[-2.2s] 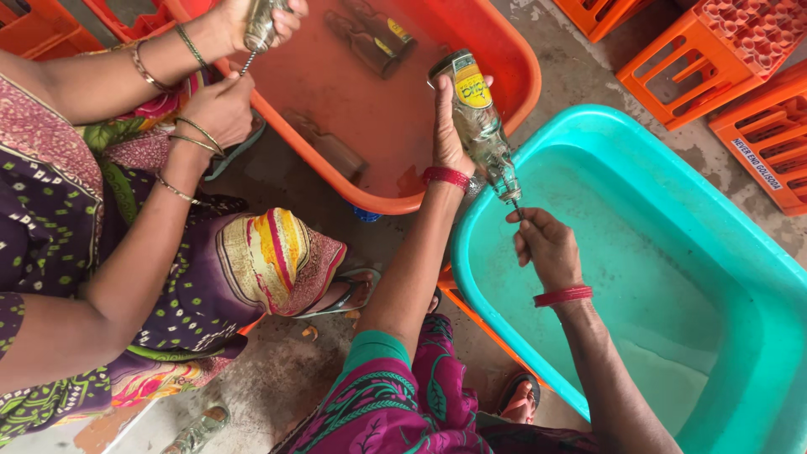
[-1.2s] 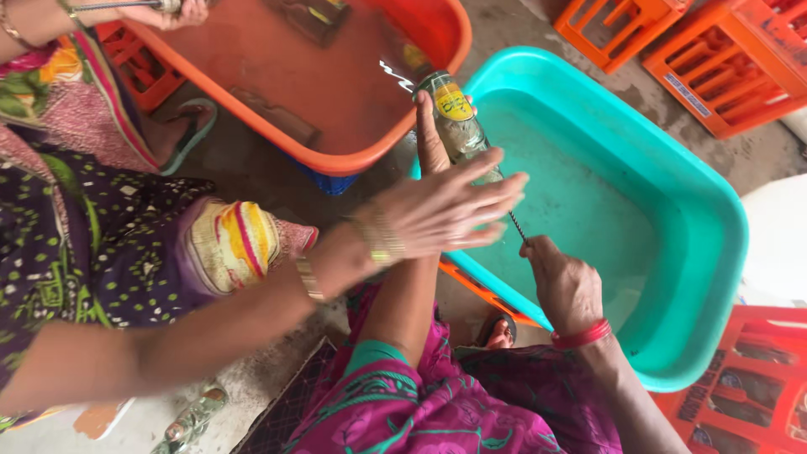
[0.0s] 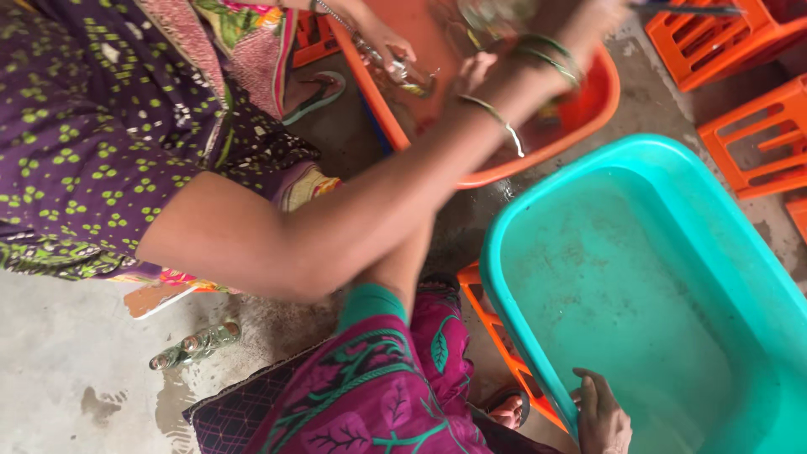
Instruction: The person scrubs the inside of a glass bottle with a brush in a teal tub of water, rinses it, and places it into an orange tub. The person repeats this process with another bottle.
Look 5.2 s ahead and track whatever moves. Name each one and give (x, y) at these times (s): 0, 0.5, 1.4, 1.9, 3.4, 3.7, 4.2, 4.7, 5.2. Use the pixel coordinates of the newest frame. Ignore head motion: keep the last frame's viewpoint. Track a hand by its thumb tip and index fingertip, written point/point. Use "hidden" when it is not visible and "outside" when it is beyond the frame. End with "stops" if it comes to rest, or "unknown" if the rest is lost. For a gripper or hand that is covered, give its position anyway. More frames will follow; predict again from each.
clear glass bottle with yellow label: (492, 23) hidden hidden hidden (473, 27) (474, 16) (487, 22) (650, 213) (642, 336)
left hand: (631, 25)/(616, 39) (459, 146)/(449, 139) (467, 162)/(463, 140) (450, 160)/(450, 132) (492, 1)/outside outside outside (623, 183)/(654, 181) (657, 320)/(660, 340)
right hand: (590, 377)/(580, 369) (590, 385)/(580, 380) (598, 385)/(587, 381) (597, 392)/(584, 387) (586, 392)/(576, 383) (585, 392)/(573, 383) (579, 394)/(569, 385) (689, 302)/(686, 285) (724, 323)/(715, 321)

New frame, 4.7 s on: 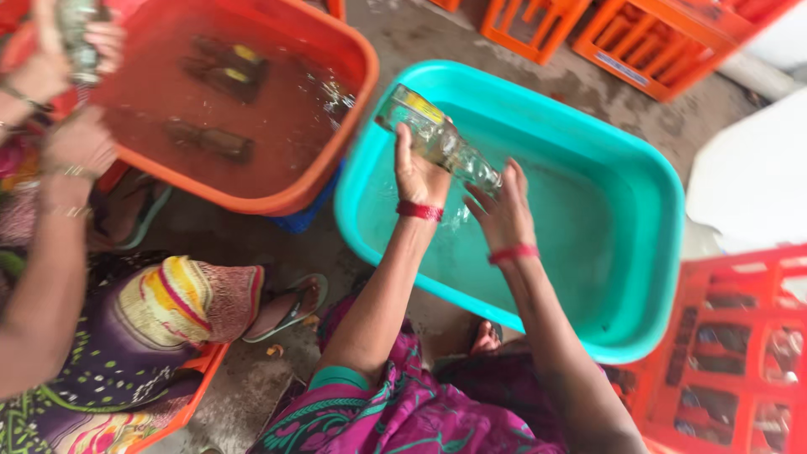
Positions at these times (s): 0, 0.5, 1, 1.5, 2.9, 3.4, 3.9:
clear glass bottle with yellow label: (436, 137) (520, 227) (509, 224) (505, 198) (490, 207) (486, 216) (485, 225)
left hand: (397, 130)/(423, 112) (508, 211)/(529, 222) (515, 199)/(513, 213) (499, 183)/(511, 206) (482, 188)/(491, 182) (489, 182)/(494, 191) (496, 185)/(495, 196)
right hand: (515, 182)/(513, 169) (566, 175)/(561, 178) (529, 224)/(536, 215) (502, 200)/(510, 194) (493, 194)/(505, 177) (529, 213)/(527, 207) (517, 204)/(507, 191)

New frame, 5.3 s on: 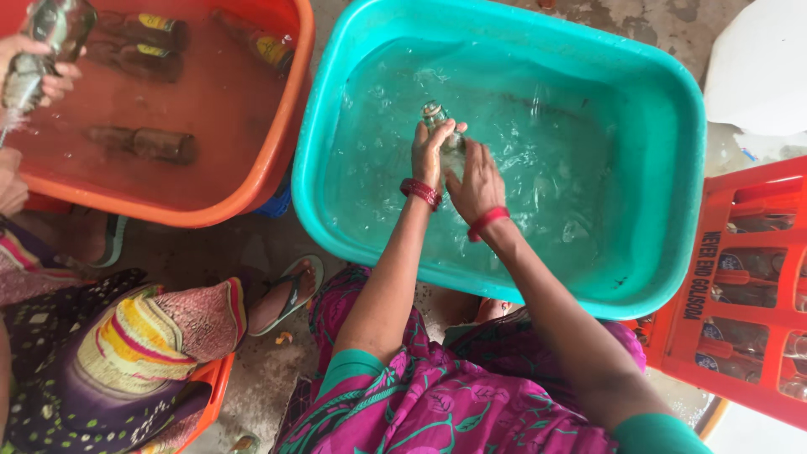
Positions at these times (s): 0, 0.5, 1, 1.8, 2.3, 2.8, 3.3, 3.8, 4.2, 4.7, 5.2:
clear glass bottle with yellow label: (445, 136) (455, 128) (460, 170) (477, 150) (465, 169) (443, 155) (461, 165) (461, 161) (468, 160) (468, 181) (494, 155)
left hand: (448, 122)/(444, 120) (458, 108)/(455, 104) (414, 103)/(432, 115) (468, 140)/(477, 108) (471, 128)/(465, 119) (428, 115)/(436, 117) (443, 109)/(448, 105) (422, 111)/(433, 109) (422, 100)/(456, 125) (442, 111)/(445, 117) (458, 106)/(463, 102)
right hand: (455, 168)/(466, 145) (461, 164)/(472, 144) (534, 158)/(526, 160) (463, 197)/(498, 158) (484, 197)/(497, 168) (479, 156)/(475, 148) (477, 166)/(476, 150) (501, 160)/(501, 147) (468, 214)/(487, 163) (471, 219)/(490, 186) (477, 162)/(495, 125)

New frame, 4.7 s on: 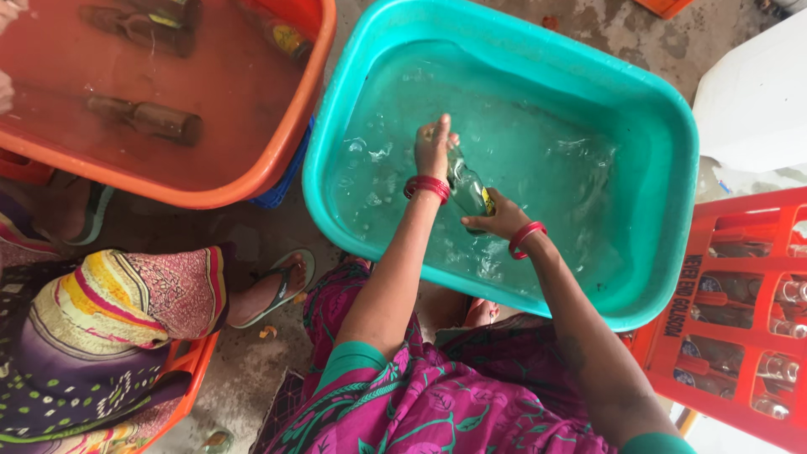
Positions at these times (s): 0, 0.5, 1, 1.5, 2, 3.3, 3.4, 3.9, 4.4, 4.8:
clear glass bottle with yellow label: (465, 185) (495, 161) (554, 140) (548, 169) (548, 184) (560, 79) (546, 74) (555, 91) (575, 134) (588, 142)
left hand: (447, 115)/(448, 121) (465, 110)/(469, 108) (438, 98)/(440, 84) (437, 91)/(439, 76) (438, 86)/(440, 71) (524, 160)/(505, 84) (531, 150)/(508, 82) (546, 153)/(553, 126) (454, 94)/(450, 79) (469, 102)/(465, 84)
right hand: (466, 223)/(485, 194) (478, 167)/(498, 132) (548, 127)/(553, 111) (539, 148)/(533, 134) (516, 172)/(516, 159) (543, 66)/(560, 50) (545, 65)/(557, 35) (540, 93)/(544, 78) (541, 141)/(547, 99) (547, 148)/(552, 108)

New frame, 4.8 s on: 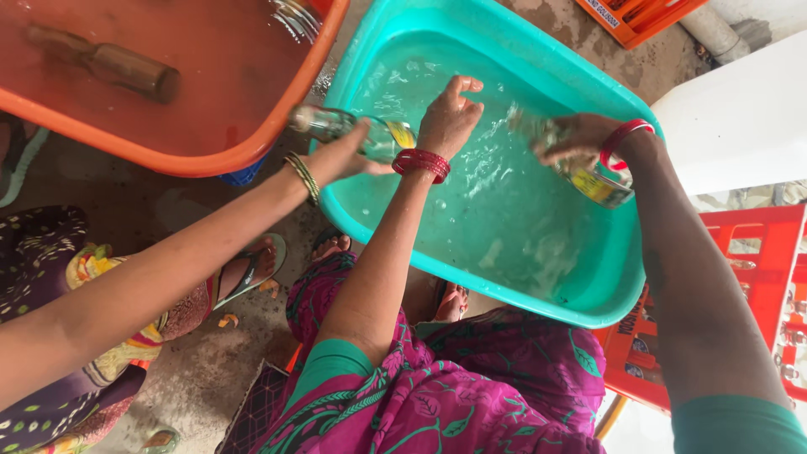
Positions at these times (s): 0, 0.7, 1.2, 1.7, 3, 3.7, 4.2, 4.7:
clear glass bottle with yellow label: (576, 161) (574, 167) (566, 160) (563, 158) (573, 175) (584, 178) stops
left hand: (477, 106)/(474, 87) (475, 105)/(472, 86) (478, 108)/(476, 92) (493, 124)/(485, 102) (487, 117)/(493, 97) stops
right hand: (542, 162)/(545, 124) (543, 174)/(546, 144) (540, 170)/(541, 142) (540, 143)/(536, 119) (544, 152)/(538, 138) (547, 157)/(538, 152) (546, 158)/(544, 163) (546, 162)/(540, 161)

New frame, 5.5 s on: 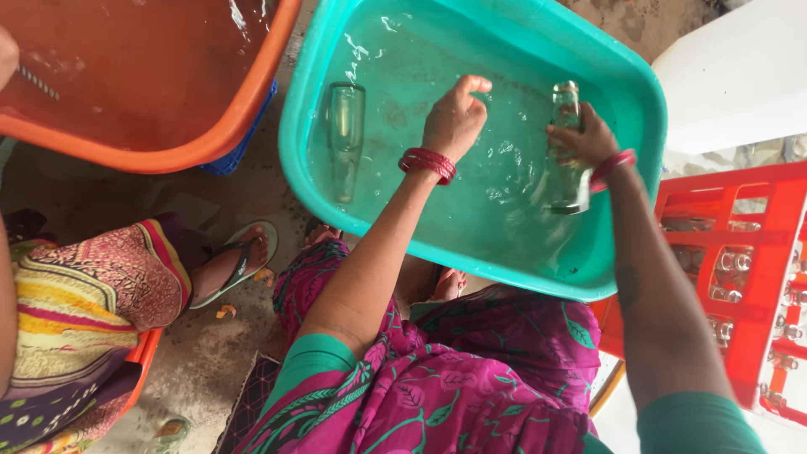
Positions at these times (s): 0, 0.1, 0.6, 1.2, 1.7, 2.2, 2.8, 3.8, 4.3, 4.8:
clear glass bottle with yellow label: (567, 149) (555, 169) (519, 189) (522, 184) (519, 187) (526, 120) (634, 76) (569, 176) (538, 173) (463, 155)
left hand: (477, 105)/(486, 87) (488, 125)/(495, 106) (463, 225)/(460, 215) (463, 209)/(466, 199) (464, 209)/(466, 200) (468, 202)/(471, 196) (463, 192)/(465, 186) (479, 192)/(473, 180) (529, 143)/(534, 143) (457, 131)/(455, 132)
right hand: (547, 134)/(559, 115) (539, 146)/(557, 128) (501, 172)/(527, 150) (504, 168)/(526, 148) (504, 170)/(523, 150) (515, 115)/(534, 87) (603, 78)/(638, 44) (524, 133)/(519, 154) (529, 115)/(517, 126) (535, 157)/(522, 158)

